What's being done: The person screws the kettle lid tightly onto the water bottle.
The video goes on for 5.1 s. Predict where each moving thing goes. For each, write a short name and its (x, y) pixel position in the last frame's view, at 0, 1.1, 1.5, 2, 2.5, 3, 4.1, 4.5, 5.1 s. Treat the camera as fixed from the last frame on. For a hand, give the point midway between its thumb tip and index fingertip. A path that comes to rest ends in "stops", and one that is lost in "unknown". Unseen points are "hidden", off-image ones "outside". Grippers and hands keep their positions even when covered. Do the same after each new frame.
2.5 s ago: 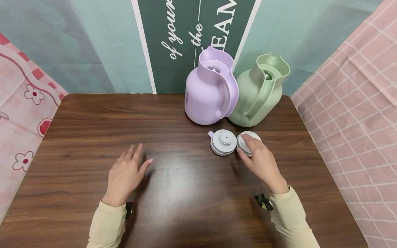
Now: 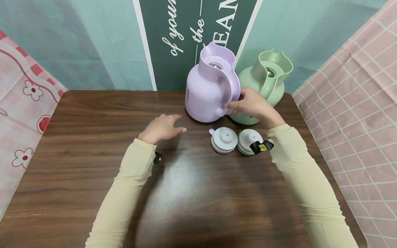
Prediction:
purple thermos kettle: (212, 86) (212, 86) (212, 86) (211, 86) (206, 89) (199, 93) (184, 106) (181, 109) (180, 112)
left hand: (186, 122) (197, 96) (197, 95) (196, 94) (191, 97) (184, 104) (168, 121) (164, 125) (162, 126)
right hand: (232, 103) (234, 88) (234, 88) (233, 89) (226, 94) (219, 100) (199, 119) (192, 124) (188, 128)

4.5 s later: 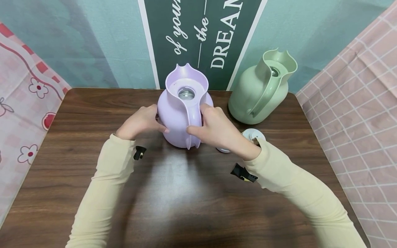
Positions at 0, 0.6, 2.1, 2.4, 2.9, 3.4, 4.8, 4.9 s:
purple and white kettle lid: (223, 149) (223, 149) (223, 149) (223, 149) (223, 149) (223, 149) (223, 139) (223, 139)
left hand: (167, 124) (165, 125) (163, 131) (166, 139) (185, 147) (192, 152) stops
right hand: (196, 123) (191, 126) (193, 133) (201, 144) (214, 139) (228, 137) (225, 134) (225, 135)

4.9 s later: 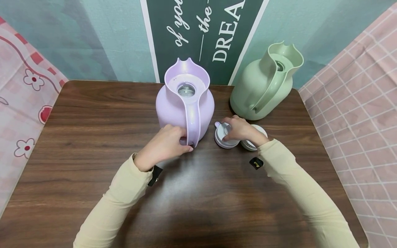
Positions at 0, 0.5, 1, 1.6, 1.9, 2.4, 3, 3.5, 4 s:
purple and white kettle lid: (226, 136) (226, 136) (226, 135) (226, 136) (226, 136) (227, 131) (230, 122) (239, 103) (238, 73)
right hand: (227, 131) (228, 132) (227, 132) (227, 133) (228, 133) (231, 127) (235, 118) (245, 99) (242, 65)

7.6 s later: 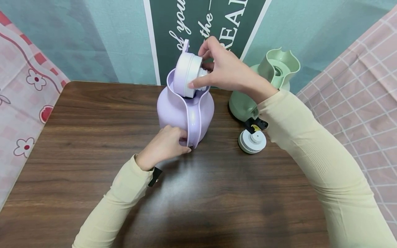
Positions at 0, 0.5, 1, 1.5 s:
right hand: (199, 69) (201, 73) (203, 70) (201, 60)

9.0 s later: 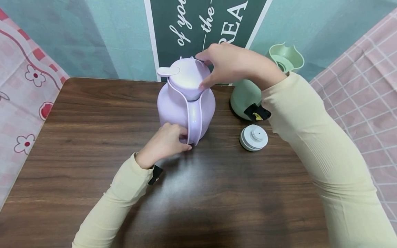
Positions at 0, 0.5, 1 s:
right hand: (201, 75) (202, 77) (206, 82)

